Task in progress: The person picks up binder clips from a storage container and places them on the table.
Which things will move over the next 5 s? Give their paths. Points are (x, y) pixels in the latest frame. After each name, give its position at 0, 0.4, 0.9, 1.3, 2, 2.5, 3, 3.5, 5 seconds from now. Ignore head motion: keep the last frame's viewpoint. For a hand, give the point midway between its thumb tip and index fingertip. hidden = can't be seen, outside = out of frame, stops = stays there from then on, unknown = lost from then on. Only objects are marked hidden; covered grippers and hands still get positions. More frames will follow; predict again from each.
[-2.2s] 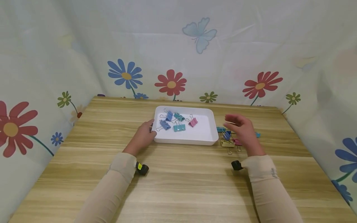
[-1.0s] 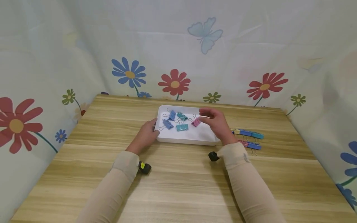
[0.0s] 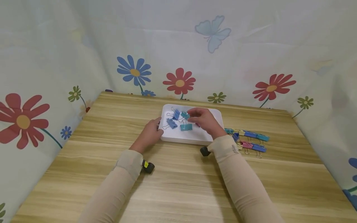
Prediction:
teal binder clip: (186, 127) (186, 127) (186, 129) (186, 127) (191, 119) (203, 112) (216, 111) (224, 113) (225, 123)
right hand: (190, 116) (186, 117) (186, 121) (188, 121) (195, 115) (210, 108) (223, 105) (231, 107) (230, 116)

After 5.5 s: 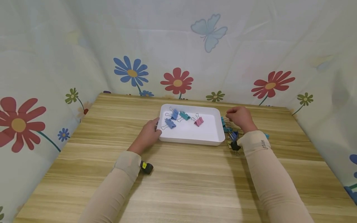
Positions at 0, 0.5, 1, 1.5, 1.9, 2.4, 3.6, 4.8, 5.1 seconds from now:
pink binder clip: (199, 121) (199, 121) (199, 121) (199, 121) (199, 121) (199, 121) (198, 123) (198, 118) (203, 111)
right hand: (228, 114) (227, 111) (221, 108) (216, 108) (210, 108) (202, 110) (197, 117) (202, 114) (210, 107)

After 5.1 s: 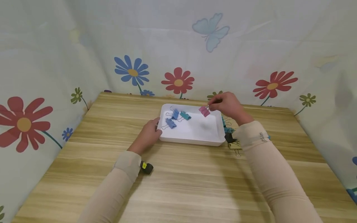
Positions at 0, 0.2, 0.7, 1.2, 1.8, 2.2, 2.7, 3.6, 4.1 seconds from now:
pink binder clip: (204, 111) (210, 107) (223, 104) (231, 109) (237, 117) (236, 122) stops
right hand: (211, 107) (217, 103) (230, 100) (239, 104) (245, 111) (243, 116) (242, 118) (242, 117) (238, 110)

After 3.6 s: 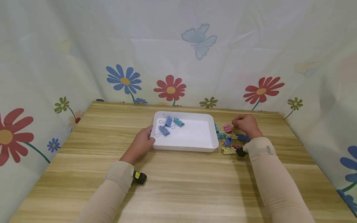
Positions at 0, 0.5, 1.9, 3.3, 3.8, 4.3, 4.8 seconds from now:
right hand: (233, 121) (229, 115) (209, 112) (181, 117) (173, 120) (164, 126) (161, 128)

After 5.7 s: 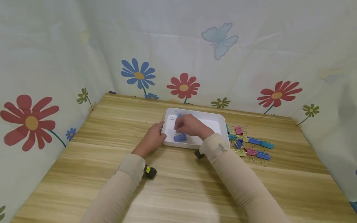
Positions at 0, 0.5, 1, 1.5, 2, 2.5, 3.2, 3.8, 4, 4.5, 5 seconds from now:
blue binder clip: (180, 138) (183, 137) (189, 124) (201, 117) (218, 115) (233, 118) (251, 122) (254, 129) (253, 131) stops
right hand: (179, 131) (186, 131) (195, 119) (209, 112) (226, 110) (242, 113) (259, 117) (262, 123) (260, 125) stops

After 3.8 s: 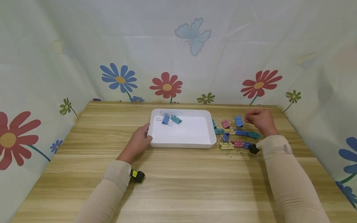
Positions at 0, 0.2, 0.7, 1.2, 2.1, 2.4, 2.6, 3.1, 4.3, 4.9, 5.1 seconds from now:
right hand: (247, 115) (245, 117) (244, 117) (244, 117) (245, 111) (242, 108) (238, 106) (226, 105) (197, 106) (186, 108) (182, 109)

